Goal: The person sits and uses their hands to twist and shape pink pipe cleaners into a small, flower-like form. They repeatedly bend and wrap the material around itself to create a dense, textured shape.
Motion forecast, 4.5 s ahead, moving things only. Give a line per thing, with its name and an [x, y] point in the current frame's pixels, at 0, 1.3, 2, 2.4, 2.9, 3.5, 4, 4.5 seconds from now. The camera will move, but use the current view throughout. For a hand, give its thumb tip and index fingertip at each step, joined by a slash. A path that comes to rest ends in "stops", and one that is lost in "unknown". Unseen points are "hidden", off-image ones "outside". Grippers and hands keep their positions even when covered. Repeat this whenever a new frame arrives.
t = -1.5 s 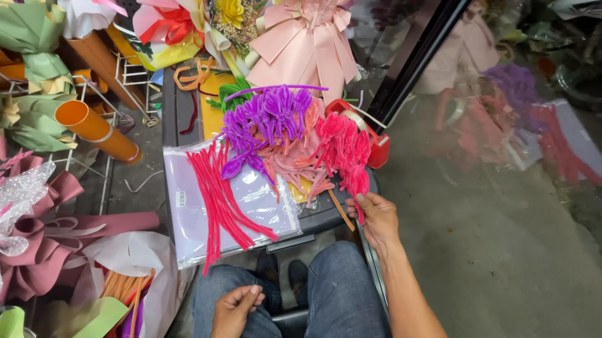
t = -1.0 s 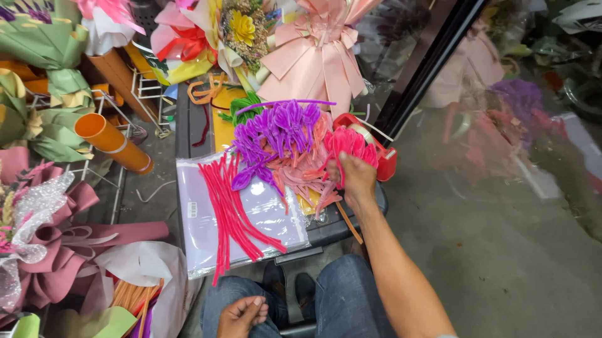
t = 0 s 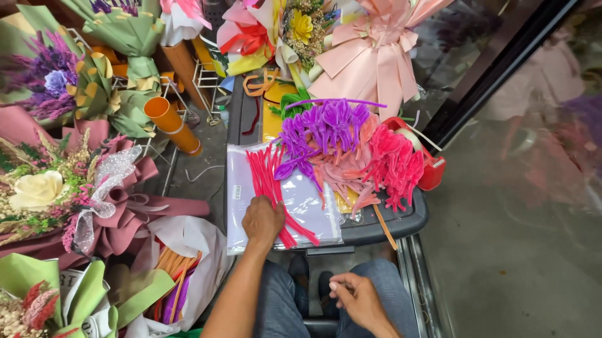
bundle of straight pink pipe cleaners: [269, 192] [268, 198] [266, 204] [268, 200] [262, 198] [262, 205] [248, 218] [264, 210]
left hand: [279, 203]/[269, 205] [256, 193]/[259, 208] [254, 215]/[265, 217] [224, 219]/[234, 218] [262, 214]/[250, 214] [262, 220]/[254, 213] [249, 233]/[240, 229] [275, 218]/[246, 209]
right hand: [333, 286]/[329, 282] [328, 283]/[324, 283] [319, 262]/[316, 253] [329, 231]/[335, 215] [309, 228]/[315, 228] [283, 229]/[280, 217] [298, 195]/[294, 177] [298, 190]/[305, 167]

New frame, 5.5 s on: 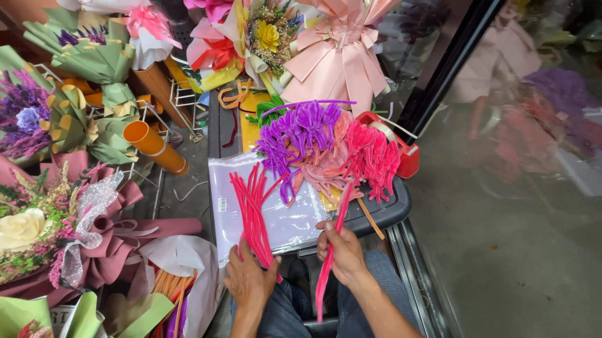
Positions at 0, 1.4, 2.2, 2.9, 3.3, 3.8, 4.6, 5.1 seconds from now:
small bunch of pink pipe cleaners: [332, 248] [322, 284] [312, 288] [320, 262] [310, 262] [316, 248] [313, 262] [303, 256]
left hand: [279, 259]/[240, 240] [327, 249]/[335, 263] [324, 252]/[332, 250] [309, 276]/[314, 274] [306, 267]/[305, 272] [310, 263]/[317, 268] [315, 266]/[319, 276] [306, 251]/[310, 262]
right hand: [327, 224]/[317, 228] [328, 241]/[323, 239] [333, 225]/[330, 230] [358, 207]/[357, 208] [314, 264]/[318, 263] [319, 247]/[316, 244] [310, 247]/[308, 247] [308, 274]/[310, 244]

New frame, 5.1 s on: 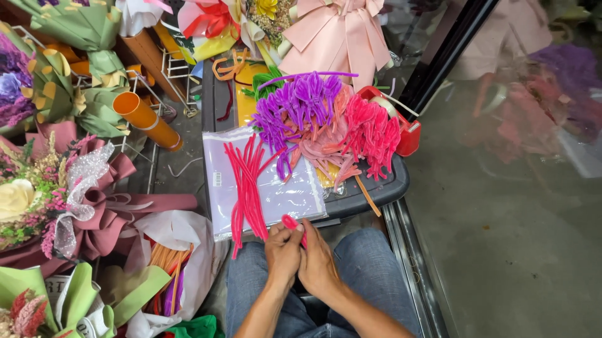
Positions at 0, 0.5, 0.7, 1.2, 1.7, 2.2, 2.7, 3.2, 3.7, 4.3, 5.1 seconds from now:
small bunch of pink pipe cleaners: [297, 231] [298, 237] [297, 236] [293, 242] [293, 245] [300, 258] [306, 259] [300, 261] [282, 249] [313, 245] [310, 244]
left hand: [301, 226]/[305, 237] [285, 229]/[302, 236] [285, 227]/[306, 231] [281, 228]/[295, 230] [282, 225]/[296, 232] [294, 225]/[309, 234] [306, 241]/[304, 241] [309, 246]/[302, 246] [282, 225]/[285, 219] [311, 250]/[316, 244] [307, 247]/[305, 254]
right hand: [303, 248]/[305, 219] [305, 246]/[306, 253] [305, 247]/[302, 251] [300, 250]/[298, 257] [297, 253]/[291, 258] [314, 253]/[308, 239] [305, 245]/[304, 253] [309, 237]/[303, 236] [337, 233]/[330, 232] [311, 231]/[314, 242] [322, 248]/[321, 251]

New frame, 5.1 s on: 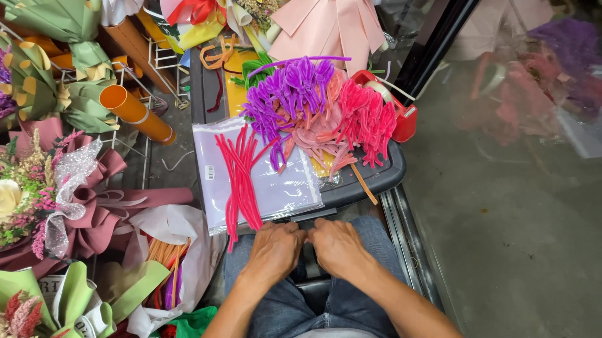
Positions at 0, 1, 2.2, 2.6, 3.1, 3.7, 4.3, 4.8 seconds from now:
small bunch of pink pipe cleaners: [306, 236] [301, 244] [293, 239] [298, 240] [320, 266] [314, 245] [316, 235] [301, 245]
left hand: [303, 239]/[301, 246] [303, 234]/[306, 250] [285, 219]/[299, 223] [286, 219]/[302, 222] [324, 252]/[327, 246] [315, 236]/[320, 253] [311, 247]/[315, 252] [289, 250]/[285, 260]
right hand: [318, 240]/[318, 242] [304, 229]/[297, 236] [299, 245]/[299, 263] [301, 245]/[303, 265] [334, 195]/[320, 207] [311, 235]/[307, 233] [314, 226]/[309, 232] [313, 244]/[318, 245]

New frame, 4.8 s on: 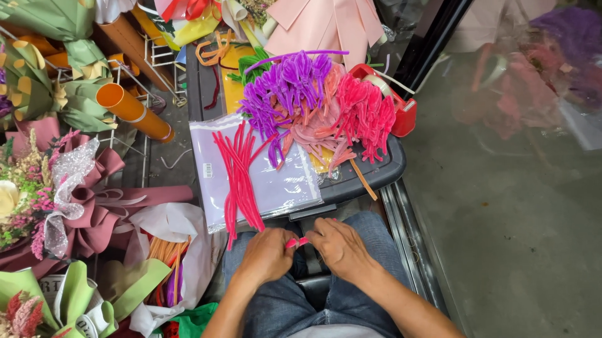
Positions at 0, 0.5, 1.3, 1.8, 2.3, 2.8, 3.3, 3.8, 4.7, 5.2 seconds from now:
small bunch of pink pipe cleaners: [300, 241] [299, 236] [301, 237] [298, 229] [299, 235] [290, 238] [242, 187] [245, 187] [251, 187] [226, 172]
single pink pipe cleaner: hidden hidden hidden hidden hidden hidden hidden hidden [271, 188] [317, 183]
left hand: [287, 247]/[284, 257] [300, 238]/[300, 250] [305, 234]/[310, 236] [300, 226]/[304, 227] [296, 223]/[310, 226] [286, 218]/[297, 235] [252, 180]/[243, 183] [253, 163]/[237, 178] [272, 184]/[267, 190] [241, 166]/[235, 168]
right hand: [312, 240]/[317, 241] [310, 234]/[308, 237] [302, 223]/[304, 229] [303, 240]/[296, 216] [305, 243]/[306, 256] [296, 242]/[303, 257] [297, 270]/[291, 243] [305, 267]/[297, 252] [278, 199]/[273, 203] [320, 202]/[316, 197]

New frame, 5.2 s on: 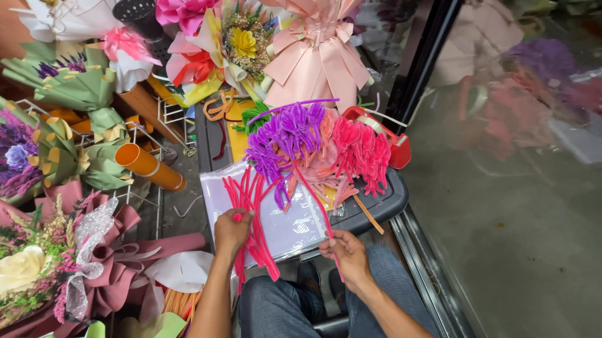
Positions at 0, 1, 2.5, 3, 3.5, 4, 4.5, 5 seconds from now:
small bunch of pink pipe cleaners: [238, 218] [304, 278] [300, 271] [303, 282] [299, 299] [306, 298] [307, 296] [312, 299]
single pink pipe cleaner: [325, 222] [329, 268] [304, 253] [303, 263] [297, 280] [322, 284] [321, 281] [329, 294]
left hand: [252, 211]/[247, 213] [312, 257]/[315, 253] [308, 260]/[304, 258] [303, 278]/[310, 276] [303, 295]/[295, 312] [312, 290]/[307, 308] [316, 289]/[317, 302] [301, 258]/[319, 252]
right hand: [330, 240]/[326, 235] [319, 275]/[316, 271] [318, 264]/[310, 271] [314, 265]/[310, 261] [303, 283]/[303, 282] [309, 268]/[312, 271] [313, 279]/[315, 276] [317, 292]/[317, 290]

